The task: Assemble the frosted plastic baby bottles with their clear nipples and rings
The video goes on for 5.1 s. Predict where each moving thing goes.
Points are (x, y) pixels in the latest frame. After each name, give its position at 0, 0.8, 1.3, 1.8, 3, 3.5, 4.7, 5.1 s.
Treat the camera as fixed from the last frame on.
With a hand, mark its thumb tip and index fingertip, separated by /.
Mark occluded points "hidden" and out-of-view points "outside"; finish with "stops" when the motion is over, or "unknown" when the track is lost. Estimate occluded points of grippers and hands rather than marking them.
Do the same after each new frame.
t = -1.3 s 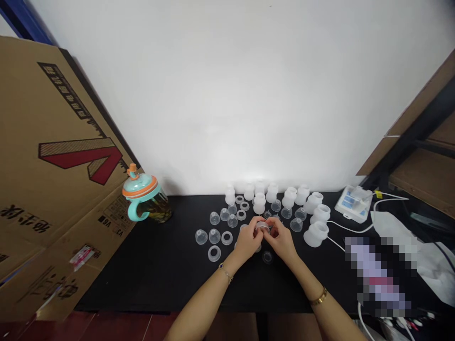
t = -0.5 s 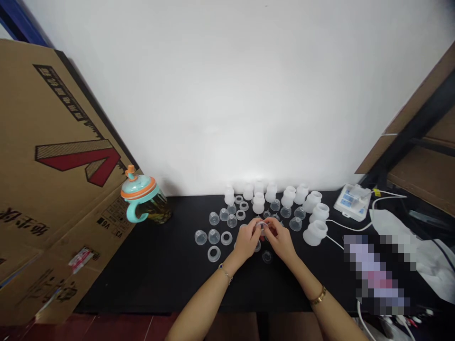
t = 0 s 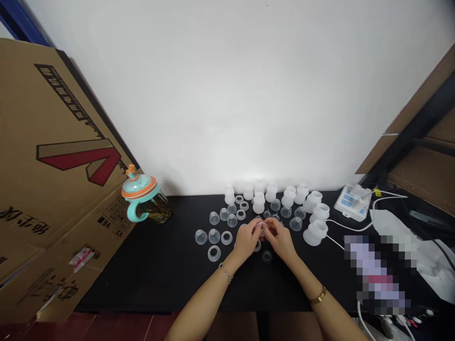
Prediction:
left hand: (261, 224)/(266, 224) (260, 229)/(264, 223) (260, 229)/(265, 221) (260, 226)/(265, 222) (262, 227)/(264, 220) (263, 226)/(255, 207) (264, 229)/(260, 212) (263, 229)/(264, 218)
right hand: (263, 225)/(263, 226) (262, 226)/(262, 225) (263, 227)/(263, 225) (263, 225)/(263, 225) (265, 226)/(262, 221) (265, 226)/(263, 216) (266, 224)/(263, 221) (264, 225)/(263, 220)

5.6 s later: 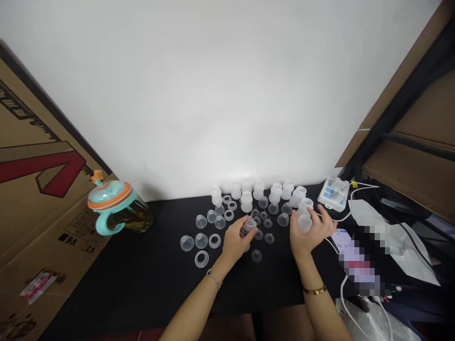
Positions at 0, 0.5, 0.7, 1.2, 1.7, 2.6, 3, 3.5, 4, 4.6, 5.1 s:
clear nipple with screw ring: (249, 226) (249, 226) (249, 226) (237, 214) (234, 211) (222, 208) (221, 209) (222, 208) stops
frosted plastic baby bottle: (304, 223) (301, 221) (296, 223) (254, 214) (252, 213) (247, 214) (251, 216) (250, 208) (252, 207) (243, 216) (244, 215)
left hand: (255, 228)/(251, 218) (255, 228)/(251, 219) (256, 228)/(251, 219) (238, 214)/(240, 209) (232, 210)/(235, 207) (220, 208)/(223, 205) (213, 205)/(222, 207) (224, 211)/(221, 203) (219, 206)/(227, 206) (223, 207)/(225, 204) (227, 209)/(227, 207)
right hand: (294, 210)/(306, 207) (289, 211)/(307, 202) (287, 211)/(304, 202) (254, 203)/(262, 191) (249, 213)/(251, 203) (246, 220)/(254, 208) (258, 213)/(257, 211) (248, 218)/(260, 211) (248, 217)/(257, 207) (246, 222)/(247, 211) (247, 221)/(248, 211)

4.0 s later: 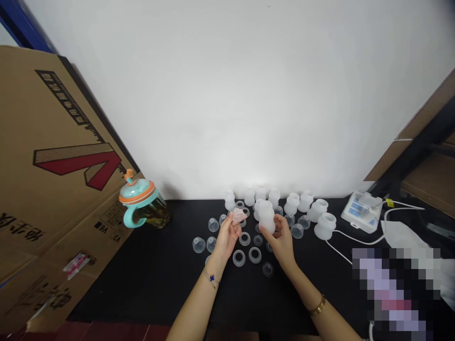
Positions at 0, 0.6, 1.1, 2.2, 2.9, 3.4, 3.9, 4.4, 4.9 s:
frosted plastic baby bottle: (267, 217) (257, 224) stops
left hand: (232, 212)/(241, 212) (236, 214)/(238, 210) (240, 216)/(240, 213) (241, 216)/(240, 214) (242, 217)/(240, 214) (243, 218)/(241, 213) (243, 218)/(242, 212) (245, 221)/(244, 214) (244, 218)/(241, 212)
right hand: (261, 226)/(271, 217) (259, 232)/(261, 220) (260, 230)/(262, 220) (260, 231)/(261, 220) (259, 231)/(261, 219) (258, 231)/(261, 220) (257, 232)/(264, 218) (266, 228)/(269, 218) (257, 232)/(263, 218)

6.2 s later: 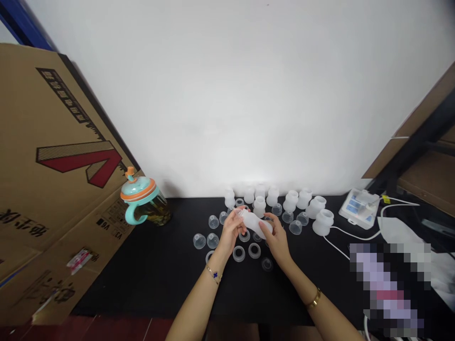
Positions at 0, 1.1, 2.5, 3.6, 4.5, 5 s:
clear nipple with screw ring: (241, 214) (239, 214) (233, 222) stops
frosted plastic baby bottle: (257, 224) (255, 223) (248, 231) (249, 235) (247, 240) (248, 233)
left hand: (244, 217)/(245, 208) (240, 213)/(240, 206) (234, 209)/(236, 215) (236, 212)/(236, 221) (236, 212)/(235, 224) (233, 209)/(234, 220)
right hand: (261, 222)/(263, 215) (253, 230)/(258, 219) (250, 238)/(248, 225) (246, 241)/(246, 230) (246, 236)/(241, 237) (245, 241)/(247, 224)

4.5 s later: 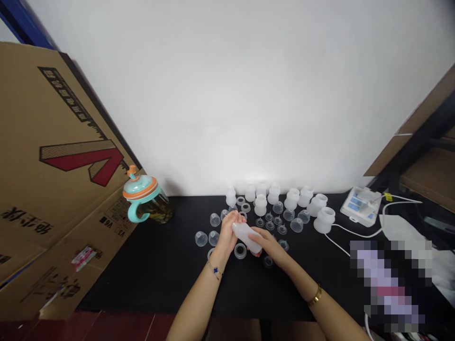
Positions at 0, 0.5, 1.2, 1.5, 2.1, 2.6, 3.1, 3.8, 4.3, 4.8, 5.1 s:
clear nipple with screw ring: (235, 226) (234, 223) (235, 228) (235, 229) (237, 231) (238, 233) (238, 234) (235, 233) (245, 211) (244, 209) (240, 205)
frosted plastic baby bottle: (249, 238) (249, 230) (248, 236) (249, 238) (250, 240) (251, 241) (252, 243) (250, 243) (254, 227) (253, 224) (247, 226)
left hand: (237, 210)/(237, 221) (235, 207)/(236, 217) (239, 210)/(234, 226) (239, 211)/(235, 228) (242, 216)/(236, 233) (245, 222)/(236, 237) (246, 225)/(236, 240) (241, 220)/(236, 237) (241, 213)/(246, 211) (248, 217)/(249, 212) (240, 211)/(243, 211)
right hand: (247, 233)/(242, 235) (247, 239)/(249, 222) (247, 247)/(245, 232) (248, 249)/(245, 236) (251, 254)/(248, 243) (253, 257)/(249, 245) (254, 259)/(249, 247) (251, 261)/(247, 247) (248, 242)/(248, 227) (248, 235)/(247, 224) (264, 221)/(261, 217)

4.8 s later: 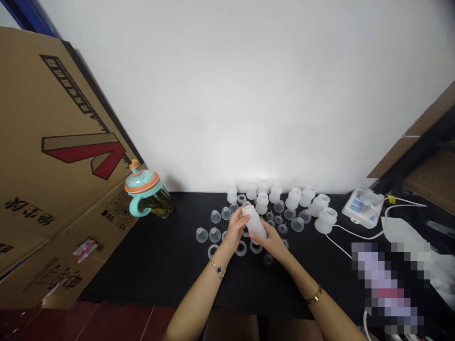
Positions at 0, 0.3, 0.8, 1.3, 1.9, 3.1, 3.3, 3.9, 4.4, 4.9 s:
clear nipple with screw ring: (246, 207) (242, 203) (243, 203) (244, 204) (246, 206) (260, 221) (258, 218) (260, 217) (258, 217) (257, 214)
frosted plastic baby bottle: (255, 223) (249, 224) (249, 224) (249, 225) (250, 227) (253, 215) (253, 219) (253, 223) (243, 216) (251, 222)
clear dome bottle cap: (298, 224) (298, 224) (299, 220) (295, 213) (296, 210) (289, 206) (290, 204) (297, 207) (291, 205) (291, 206)
left hand: (250, 215)/(250, 210) (242, 209)/(245, 209) (242, 210)/(245, 209) (243, 210)/(246, 209) (245, 211)/(248, 211) (257, 223)/(259, 214) (260, 224)/(257, 212) (260, 224)/(257, 212) (250, 221)/(258, 212) (257, 221)/(254, 210)
right hand: (249, 233)/(248, 222) (266, 219)/(262, 216) (292, 216)/(298, 214) (288, 213)/(296, 209) (300, 204)/(294, 208) (292, 209)/(293, 207) (296, 205)/(294, 211) (302, 204)/(295, 213) (291, 209)/(294, 205) (288, 211)/(294, 205)

